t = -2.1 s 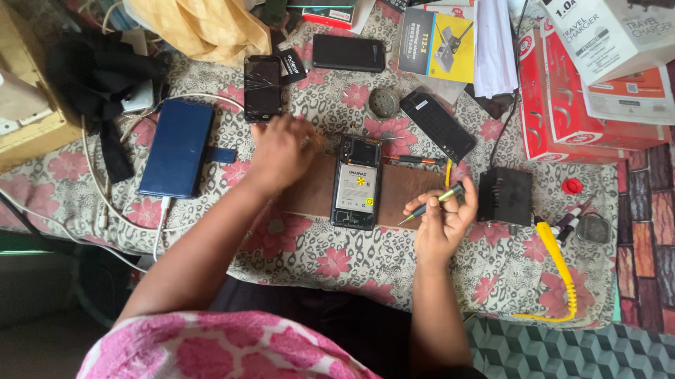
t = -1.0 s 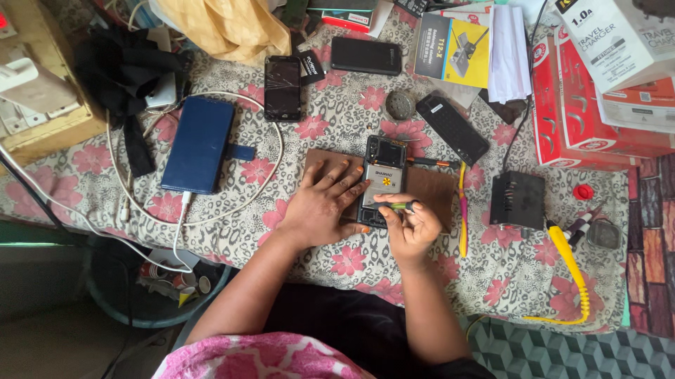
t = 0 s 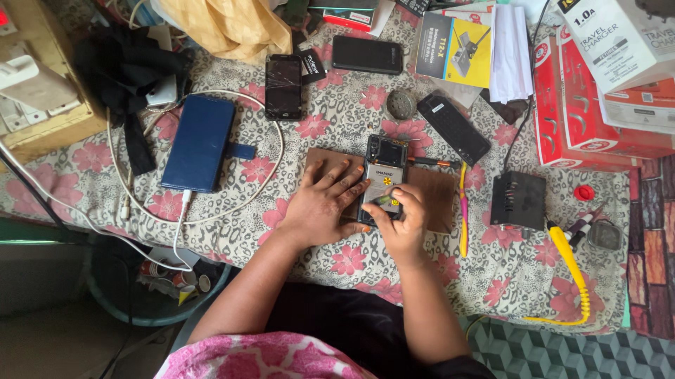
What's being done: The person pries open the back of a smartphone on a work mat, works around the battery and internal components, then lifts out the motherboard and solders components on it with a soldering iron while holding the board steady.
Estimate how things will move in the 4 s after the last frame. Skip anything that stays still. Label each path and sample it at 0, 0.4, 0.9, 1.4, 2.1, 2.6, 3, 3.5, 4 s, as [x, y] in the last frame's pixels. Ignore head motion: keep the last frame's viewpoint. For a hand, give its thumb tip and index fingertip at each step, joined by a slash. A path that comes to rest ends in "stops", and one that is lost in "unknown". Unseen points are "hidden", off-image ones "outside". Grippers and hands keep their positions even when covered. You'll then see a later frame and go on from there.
right hand: [368, 206]/[399, 195] [368, 207]/[384, 193] [378, 206]/[404, 192] [378, 212]/[411, 199] [379, 205]/[404, 193] [387, 203]/[409, 186] [385, 204]/[405, 182] [379, 203]/[409, 191] [369, 202]/[388, 184]

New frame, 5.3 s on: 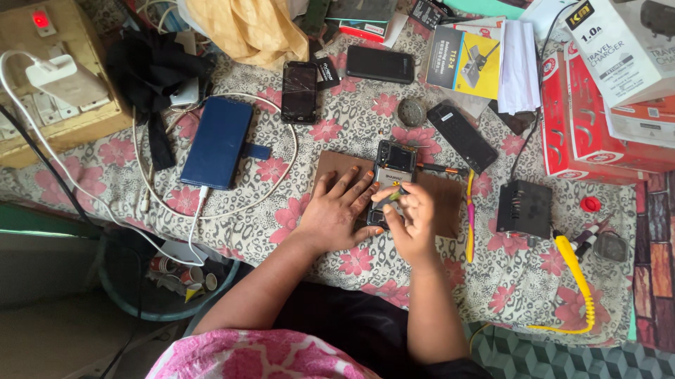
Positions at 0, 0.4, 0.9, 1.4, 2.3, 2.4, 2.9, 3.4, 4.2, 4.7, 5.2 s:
green precision screwdriver: [391, 198] [398, 196] [397, 197] [391, 205] [388, 207] [389, 209] [397, 200] [400, 204] [399, 207] [394, 215] [396, 218]
right hand: [384, 209]/[402, 184] [383, 206]/[413, 179] [391, 208]/[417, 184] [374, 214]/[403, 194] [378, 217]/[402, 201] [375, 211]/[399, 198] [388, 207]/[411, 184] [396, 213]/[419, 189] [394, 216]/[415, 194] [379, 219]/[404, 205] [383, 233]/[411, 217]

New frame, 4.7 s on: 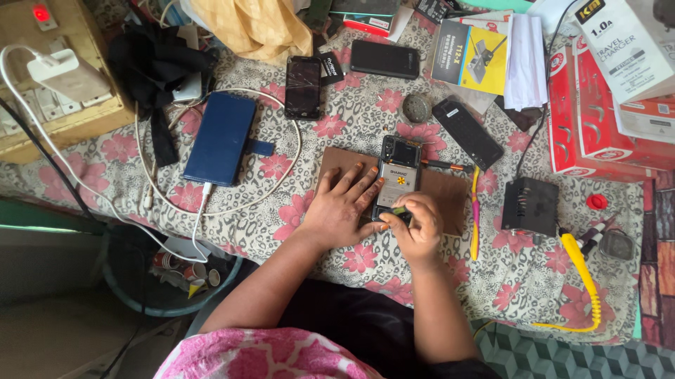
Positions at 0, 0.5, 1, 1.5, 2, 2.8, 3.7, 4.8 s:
right hand: [382, 216]/[408, 202] [387, 229]/[415, 214] [380, 217]/[410, 203] [381, 213]/[406, 194] [381, 218]/[403, 191] [387, 219]/[409, 201] [388, 221]/[408, 201] [383, 217]/[411, 199]

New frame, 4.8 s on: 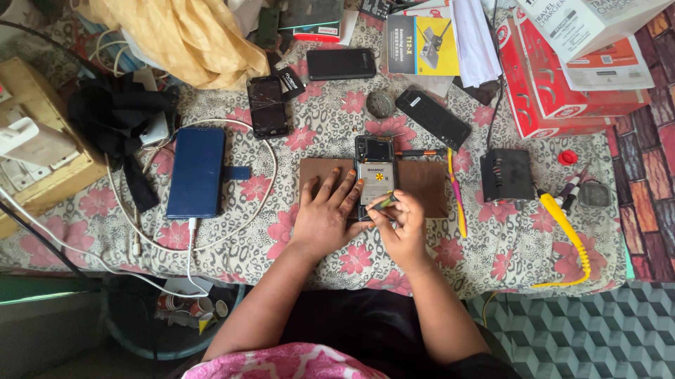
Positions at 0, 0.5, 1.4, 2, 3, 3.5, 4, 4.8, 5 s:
right hand: [373, 213]/[395, 191] [377, 219]/[396, 199] [375, 220]/[401, 201] [380, 213]/[401, 190] [373, 211]/[396, 190] [379, 211]/[409, 190] [384, 212]/[415, 192] [365, 222]/[372, 202] [366, 224]/[372, 208]

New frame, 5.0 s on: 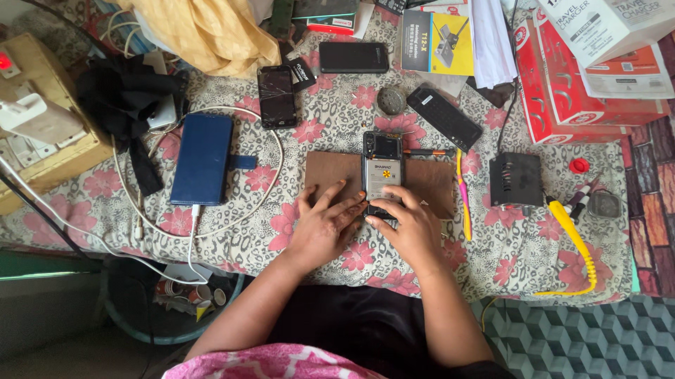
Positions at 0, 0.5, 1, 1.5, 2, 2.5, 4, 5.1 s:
left hand: [357, 228]/[364, 206] [358, 219]/[360, 210] [355, 222]/[354, 211] [353, 225]/[361, 209] [361, 219]/[365, 210] [361, 216]/[362, 211] [370, 195]/[358, 185] [340, 160]/[339, 146]

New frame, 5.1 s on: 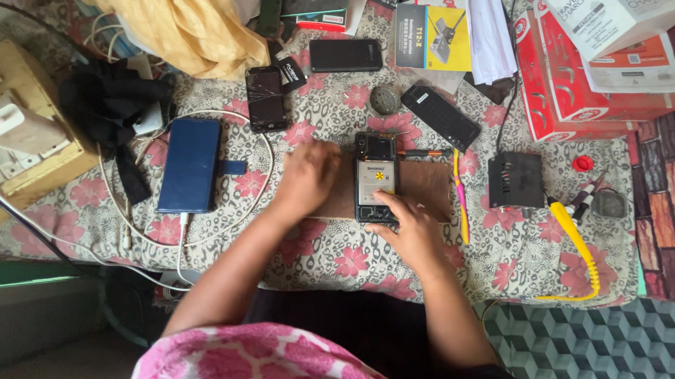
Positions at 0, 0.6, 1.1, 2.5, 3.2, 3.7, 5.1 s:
opened smartphone with exposed battery: [376, 177] [376, 177] [377, 177] [380, 176] [380, 176] [380, 176] [368, 200]
green precision screwdriver: hidden [411, 226] [411, 227] [398, 196] [374, 195] [428, 193] [391, 263]
left hand: [336, 161]/[334, 147] [345, 227]/[350, 221] [350, 223]/[347, 205] [373, 245]/[374, 220] [372, 246]/[374, 218] [372, 245]/[374, 218] [336, 180]/[387, 179]
right hand: [366, 228]/[377, 193] [390, 227]/[392, 203] [388, 228]/[390, 206] [388, 203]/[415, 189] [366, 207]/[392, 186] [419, 196]/[431, 166] [383, 254]/[374, 233]

